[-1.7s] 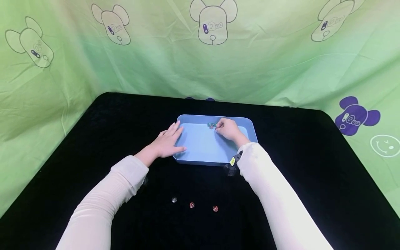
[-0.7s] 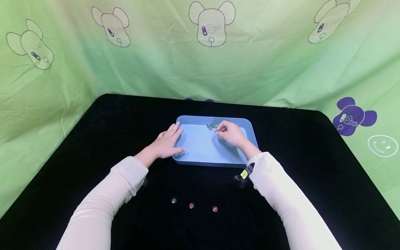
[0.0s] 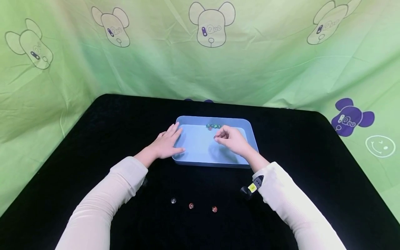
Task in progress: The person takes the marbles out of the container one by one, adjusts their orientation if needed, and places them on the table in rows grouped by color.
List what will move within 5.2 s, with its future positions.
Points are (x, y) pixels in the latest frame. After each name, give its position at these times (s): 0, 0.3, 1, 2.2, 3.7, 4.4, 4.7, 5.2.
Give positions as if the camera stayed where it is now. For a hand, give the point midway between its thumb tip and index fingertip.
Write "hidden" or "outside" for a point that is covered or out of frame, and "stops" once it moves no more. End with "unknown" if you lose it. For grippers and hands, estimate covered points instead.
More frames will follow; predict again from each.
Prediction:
red glass marble: (216, 138) (217, 140) (221, 149) (228, 171) (237, 202) (239, 209) stops
right hand: (226, 138) (228, 141) (231, 150) (239, 173) (247, 203) (250, 211) stops

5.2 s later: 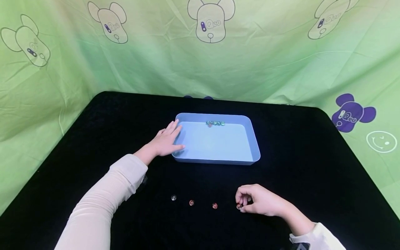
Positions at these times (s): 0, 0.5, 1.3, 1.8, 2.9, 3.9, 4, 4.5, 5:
right hand: (250, 207) (250, 200) (249, 175) (248, 159) (236, 136) (232, 129) (231, 129) (228, 127) (225, 126)

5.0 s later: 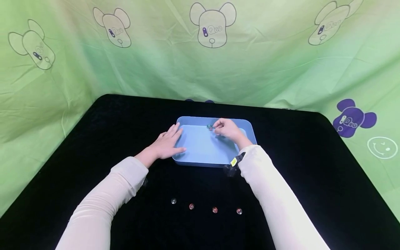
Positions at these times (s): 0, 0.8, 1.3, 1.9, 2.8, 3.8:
red glass marble: (211, 129) (211, 129) (210, 128) (211, 129) (213, 130) (218, 133)

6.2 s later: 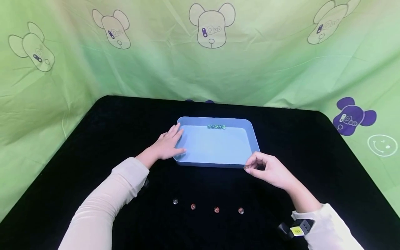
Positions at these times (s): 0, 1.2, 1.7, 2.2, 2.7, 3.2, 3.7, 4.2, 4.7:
red glass marble: (246, 167) (256, 190) (260, 200) (263, 208) (264, 212) stops
right hand: (257, 169) (267, 192) (271, 202) (275, 210) (276, 214) (275, 215) (274, 212) (272, 198) (271, 180)

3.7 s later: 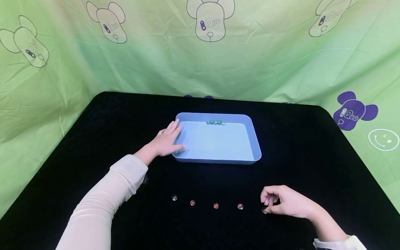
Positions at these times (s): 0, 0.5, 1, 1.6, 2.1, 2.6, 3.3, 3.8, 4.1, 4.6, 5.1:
right hand: (274, 208) (272, 195) (271, 177) (267, 155) (259, 146) (254, 137) (247, 129) (243, 125) (241, 124) (240, 125) (238, 123)

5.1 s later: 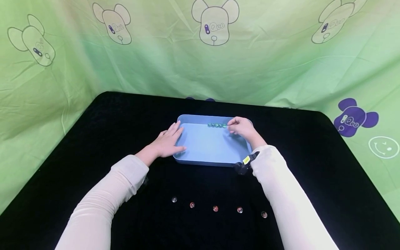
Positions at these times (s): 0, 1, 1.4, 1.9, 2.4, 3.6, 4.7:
green glass marble: (224, 126) (224, 126) (224, 126) (224, 126) (225, 127) (225, 127) (214, 131)
right hand: (239, 126) (237, 123) (236, 124) (236, 126) (237, 128) (236, 127) (224, 130)

